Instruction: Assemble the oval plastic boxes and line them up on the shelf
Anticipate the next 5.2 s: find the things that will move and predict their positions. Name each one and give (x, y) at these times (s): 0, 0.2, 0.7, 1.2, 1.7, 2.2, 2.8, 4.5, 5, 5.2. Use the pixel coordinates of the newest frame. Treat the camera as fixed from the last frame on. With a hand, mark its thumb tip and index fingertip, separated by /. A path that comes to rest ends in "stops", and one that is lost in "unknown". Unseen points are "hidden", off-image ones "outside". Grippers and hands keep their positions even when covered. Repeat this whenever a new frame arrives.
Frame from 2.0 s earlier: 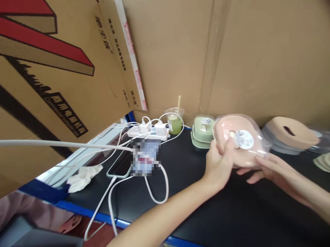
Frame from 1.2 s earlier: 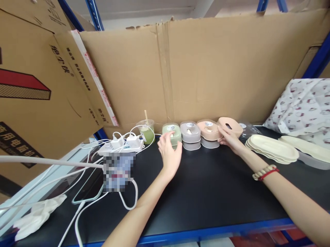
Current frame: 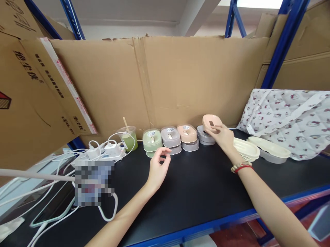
pink slotted oval box shell: (212, 123) (188, 123) (167, 156) (170, 156) (173, 158) (176, 159) (173, 163) (182, 172) (179, 157) (176, 153)
cream oval insert tray: (245, 148) (245, 148) (245, 148) (232, 140) (173, 166) (175, 159) (174, 162) (182, 171) (179, 156) hidden
clear oval lid with sticker: (221, 131) (221, 131) (221, 131) (221, 131) (221, 131) (221, 131) (221, 131) (221, 131) (212, 113) (179, 141)
left hand: (170, 154)/(170, 152) (168, 149)/(168, 144) (164, 148)/(166, 152) (161, 146)/(168, 156) (162, 145)/(167, 144) (173, 151)/(170, 148) (174, 152)/(172, 152) (175, 162)/(180, 163) (171, 154)/(174, 152) (164, 146)/(171, 144)
right hand: (207, 129)/(209, 128) (192, 138)/(192, 131) (220, 135)/(217, 131) (233, 130)/(238, 134) (181, 142)/(172, 144) (175, 153)/(174, 141) (176, 146)/(173, 147) (225, 131)/(226, 131) (222, 119)/(217, 115) (193, 141)/(185, 139)

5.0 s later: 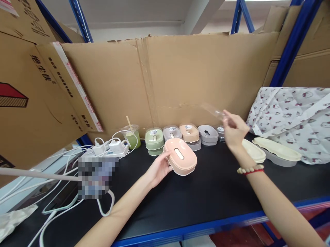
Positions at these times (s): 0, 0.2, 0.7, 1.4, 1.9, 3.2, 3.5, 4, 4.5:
pink slotted oval box shell: (180, 156) (177, 152) (171, 152) (178, 164) (177, 161) (177, 167) (176, 169) stops
clear oval lid with sticker: (214, 112) (179, 140) (172, 149) (179, 165) (178, 162) (177, 165) stops
left hand: (172, 152)/(175, 151) (165, 145)/(171, 142) (163, 144)/(166, 139) (177, 153)/(172, 150) (180, 159)/(171, 152) (173, 148)/(174, 146) (171, 150)/(173, 150) (164, 148)/(177, 157) (167, 149)/(175, 155)
right hand: (225, 118)/(220, 114) (193, 139)/(185, 138) (179, 169)/(174, 145) (175, 155)/(174, 146) (176, 161)/(175, 147) (176, 152)/(175, 143) (175, 170)/(173, 142) (177, 184)/(165, 155) (180, 187)/(166, 154)

